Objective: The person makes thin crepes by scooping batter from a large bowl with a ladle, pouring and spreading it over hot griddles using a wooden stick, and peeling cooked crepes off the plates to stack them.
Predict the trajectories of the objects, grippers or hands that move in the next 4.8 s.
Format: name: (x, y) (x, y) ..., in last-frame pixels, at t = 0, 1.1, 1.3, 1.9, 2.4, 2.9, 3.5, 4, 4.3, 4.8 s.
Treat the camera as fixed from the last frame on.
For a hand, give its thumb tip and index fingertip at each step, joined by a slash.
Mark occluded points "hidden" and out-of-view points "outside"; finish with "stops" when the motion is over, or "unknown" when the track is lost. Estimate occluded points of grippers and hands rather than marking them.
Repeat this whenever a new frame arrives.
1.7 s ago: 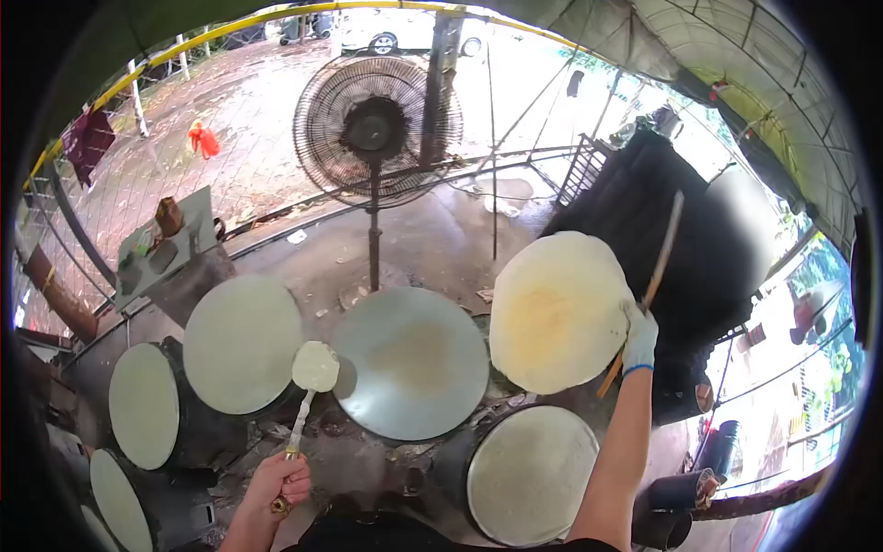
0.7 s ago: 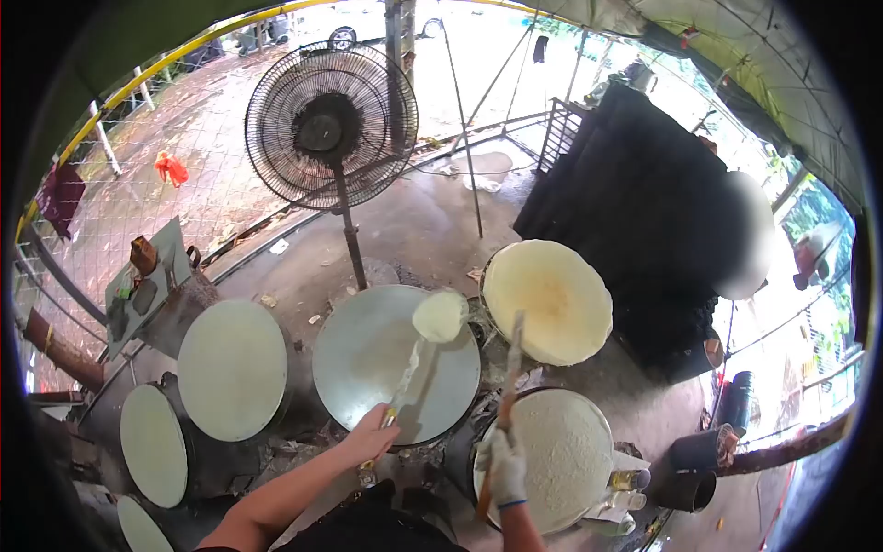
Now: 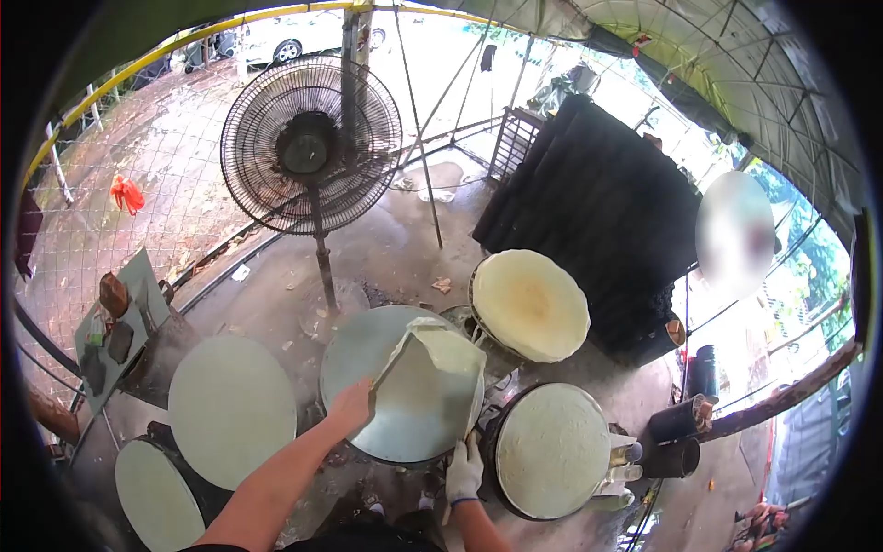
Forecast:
long-handled metal ladle: (392, 359) (347, 367) (334, 375) (320, 396) (254, 425) (266, 498) (296, 522) (271, 533) outside outside
flat wooden spreading stick: (473, 411) (426, 383) (432, 390) (402, 386) (448, 397) (454, 367) (440, 414) (466, 457) (350, 486) (391, 484)
left hand: (363, 397)/(365, 387) (302, 410)/(312, 390) (290, 420)/(297, 399) (308, 463)/(301, 441) (314, 491)/(306, 484) (327, 538)/(320, 534) outside outside outside outside
right hand: (458, 440)/(466, 429) (429, 402)/(431, 389) (439, 403)/(439, 390) (424, 403)/(419, 397) (452, 396)/(442, 394) (458, 372)/(449, 373) (463, 407)/(455, 410) (474, 471)/(462, 467) (353, 495)/(347, 491) (382, 492)/(379, 487)

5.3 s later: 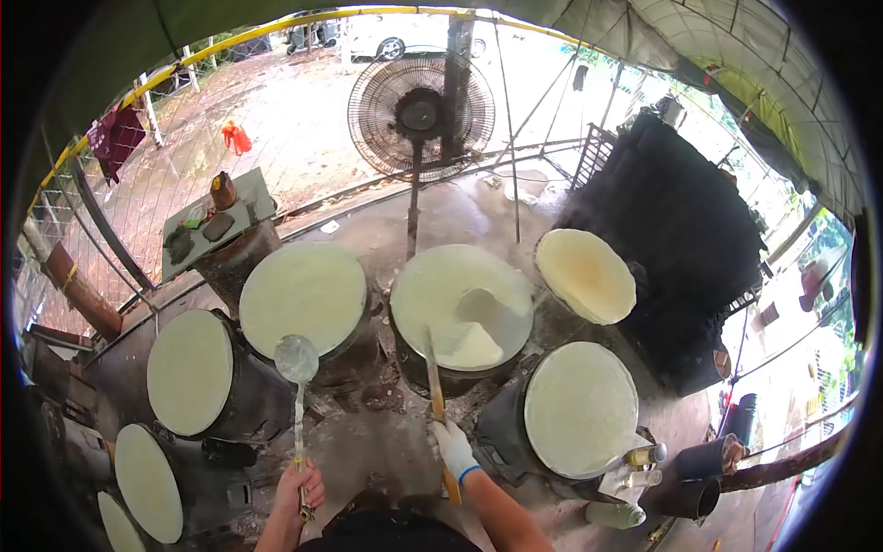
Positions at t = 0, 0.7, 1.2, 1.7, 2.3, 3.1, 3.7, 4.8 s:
long-handled metal ladle: (299, 407) (420, 393) (389, 381) (392, 381) (433, 386) (439, 341) (450, 345) (447, 426)
flat wooden spreading stick: (439, 407) (485, 394) (509, 354) (501, 376) (508, 348) (516, 375) (474, 377) (562, 380)
left hand: (308, 469)/(309, 465) (420, 456)/(426, 454) (385, 443)/(389, 439) (386, 436)/(387, 431) (434, 435)/(434, 432) (452, 387)/(443, 389) (445, 393)/(436, 398) (439, 467)/(435, 476)
right hand: (438, 424)/(435, 423) (495, 415)/(497, 405) (511, 356)/(519, 344) (499, 389)/(507, 378) (510, 353)/(511, 345) (522, 383)/(515, 376) (476, 385)/(475, 372) (565, 387)/(566, 383)

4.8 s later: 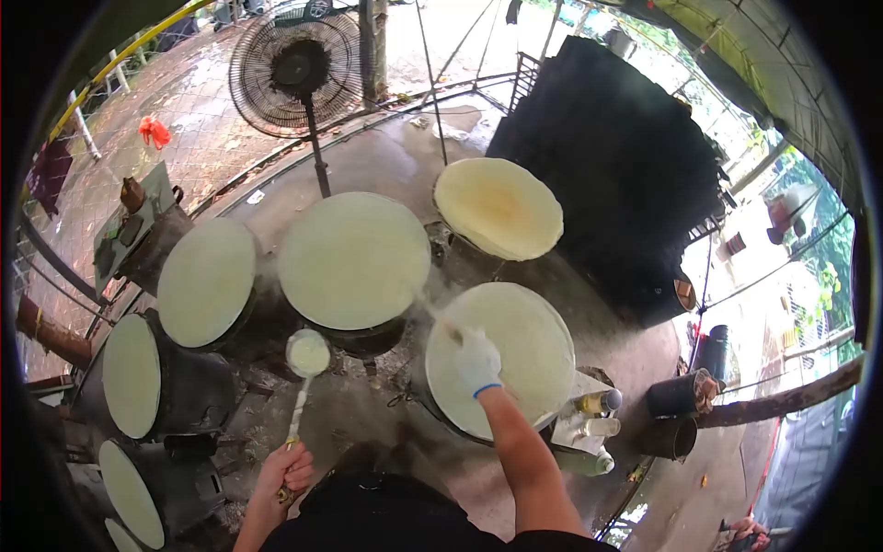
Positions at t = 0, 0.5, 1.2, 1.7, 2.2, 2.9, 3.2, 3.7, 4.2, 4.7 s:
long-handled metal ladle: (301, 400) (311, 388) (284, 393) (256, 408) (280, 392) (279, 391) (256, 442) outside outside outside
flat wooden spreading stick: (454, 334) (570, 402) (579, 372) (588, 223) (593, 118) (455, 211) (379, 321) (248, 538) outside outside
thin round crepe: (505, 359) (505, 359) (498, 347) (511, 296) (559, 149) (494, 200) stops
left hand: (298, 445)/(293, 454) (302, 432)/(300, 443) (279, 440)/(275, 441) (272, 449)/(267, 453) (301, 433)/(297, 439) (304, 433)/(302, 442) (287, 463)/(293, 477) outside outside outside
right hand: (458, 342)/(462, 337) (559, 410)/(566, 409) (561, 370)/(560, 369) (566, 265)/(570, 260) (595, 122)/(596, 116) (453, 213)/(468, 213) (417, 226)/(414, 213) (269, 537)/(262, 529) outside outside

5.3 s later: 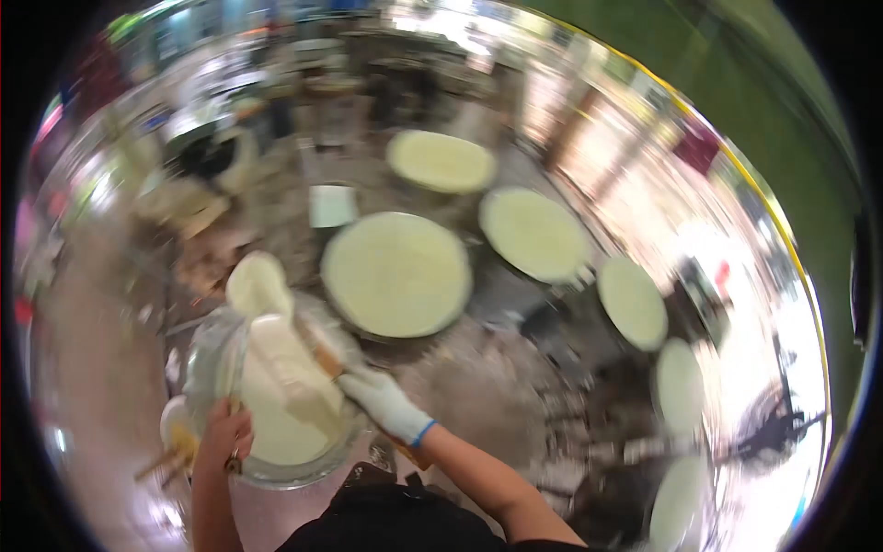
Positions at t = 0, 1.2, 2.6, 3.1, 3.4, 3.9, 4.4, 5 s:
long-handled metal ladle: (241, 348) outside outside outside outside outside (665, 551) outside
flat wooden spreading stick: (338, 370) outside outside outside outside outside outside outside
left hand: (247, 411)/(246, 412) outside outside (658, 542)/(663, 551) (656, 538)/(661, 546) outside outside outside
right hand: (346, 382)/(338, 387) outside outside outside outside outside outside outside

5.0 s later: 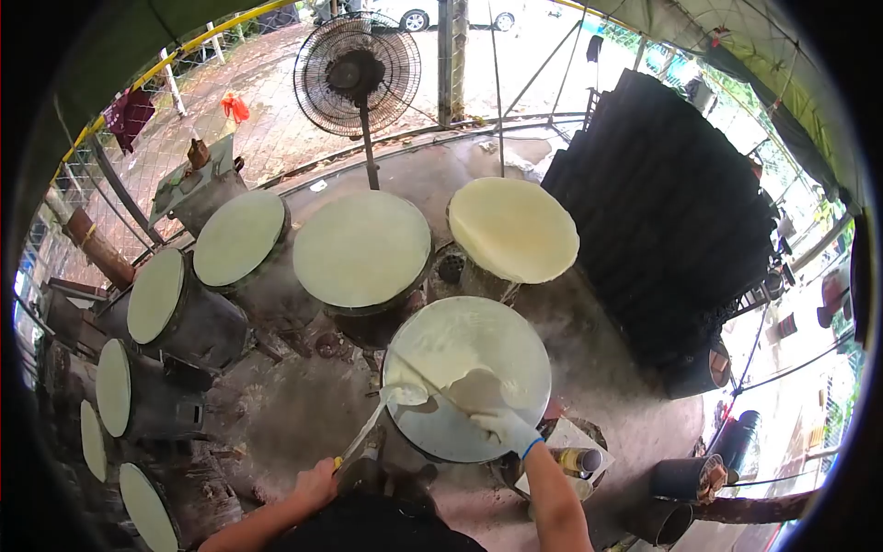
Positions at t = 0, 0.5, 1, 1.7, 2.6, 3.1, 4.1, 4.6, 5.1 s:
long-handled metal ladle: (368, 425) (371, 441) (327, 430) (183, 375) (327, 503) (348, 501) (358, 494) (376, 469) (413, 459)
flat wooden spreading stick: (462, 408) (509, 435) (413, 475) (382, 459) (459, 498) (503, 483) (502, 444) (495, 444) (465, 483)
left hand: (336, 476)/(331, 469) (336, 491)/(333, 481) (292, 472)/(289, 460) (184, 424)/(188, 421) (315, 547)/(320, 542) (336, 547)/(340, 542) (345, 527)/(345, 527) (371, 508)/(363, 509) (409, 495)/(402, 496)
right hand: (476, 422)/(471, 419) (509, 434)/(503, 426) (404, 488)/(403, 480) (369, 456)/(373, 451) (457, 521)/(459, 514) (497, 502)/(508, 491) (499, 459)/(506, 444) (500, 459)/(503, 445) (463, 498)/(464, 486)

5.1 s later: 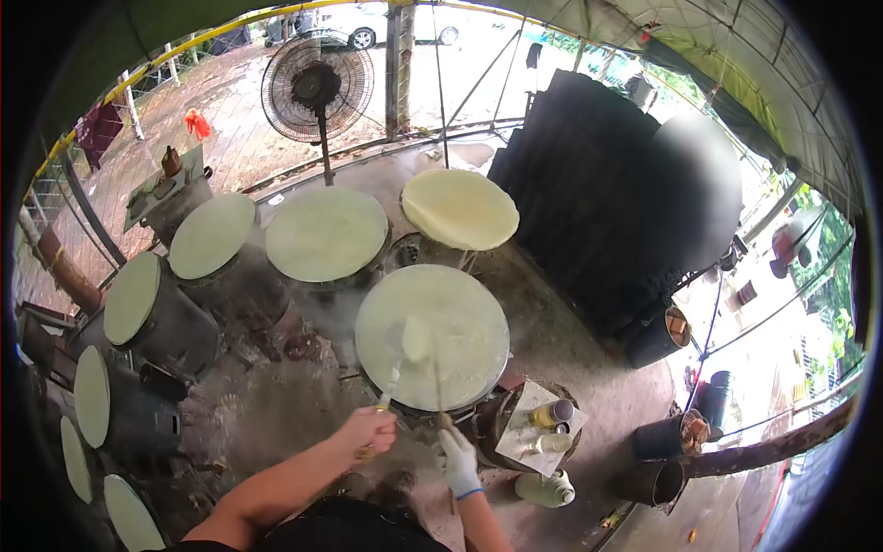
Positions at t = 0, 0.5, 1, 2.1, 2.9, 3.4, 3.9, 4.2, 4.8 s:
long-handled metal ladle: (393, 379) (344, 419) (205, 398) (109, 379) (95, 391) (88, 402) (85, 414) (89, 420) (90, 424)
flat wooden spreading stick: (444, 418) (473, 440) (285, 391) (115, 401) (104, 400) (100, 406) (97, 418) (98, 430) (99, 432)
thin round crepe: (131, 297) (131, 297) (131, 297) (131, 297) (131, 297) (133, 304) (109, 300) (115, 300) (119, 300)
left hand: (393, 419)/(387, 420) (350, 453)/(339, 459) (220, 420)/(215, 428) (118, 385)/(124, 390) (99, 402)/(102, 398) (92, 412)/(96, 411) (90, 425)/(93, 421) (94, 429)/(97, 428) (94, 436)/(96, 430)
right hand: (445, 433)/(444, 424) (473, 418)/(468, 420) (293, 408)/(294, 398) (103, 350)/(101, 362) (147, 332)/(148, 332) (156, 335)/(156, 334) (104, 335)/(103, 328) (99, 343)/(98, 335) (120, 285)/(123, 273)

